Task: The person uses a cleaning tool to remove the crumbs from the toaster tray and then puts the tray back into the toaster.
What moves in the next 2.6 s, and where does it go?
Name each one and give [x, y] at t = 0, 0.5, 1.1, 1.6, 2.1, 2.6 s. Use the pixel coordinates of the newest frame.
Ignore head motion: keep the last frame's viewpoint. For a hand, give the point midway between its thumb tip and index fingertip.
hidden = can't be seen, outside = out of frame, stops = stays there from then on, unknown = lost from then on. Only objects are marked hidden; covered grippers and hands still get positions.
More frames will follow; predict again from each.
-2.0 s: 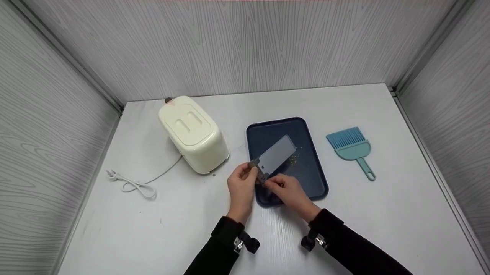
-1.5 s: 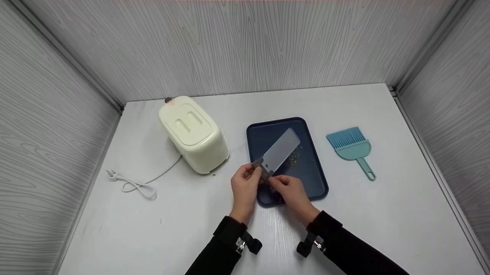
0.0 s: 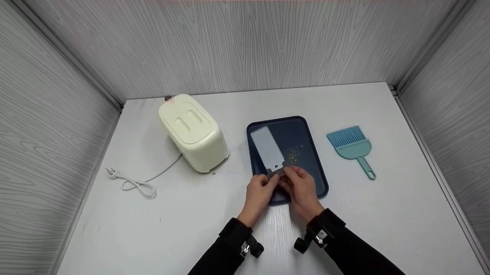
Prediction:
gray metal crumb tray: [269, 151] [267, 153] [253, 165] [241, 174] [239, 180] [234, 181]
left hand: [270, 178] [249, 161] [207, 130] [206, 130] unknown
right hand: [283, 165] [280, 166] [267, 176] [256, 184] [253, 188] [249, 190]

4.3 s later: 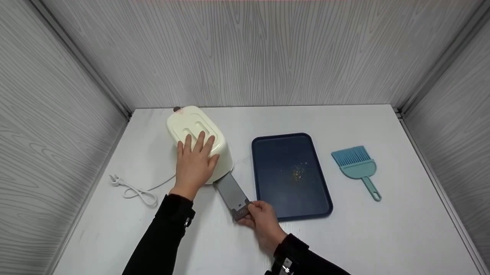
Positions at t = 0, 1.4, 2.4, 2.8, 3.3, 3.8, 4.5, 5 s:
gray metal crumb tray: [231, 194] [231, 193] [227, 187] [226, 186] [225, 185] [224, 183] stops
right hand: [244, 202] [243, 200] [237, 193] [236, 190] [233, 183] [228, 181] [225, 176] [222, 179]

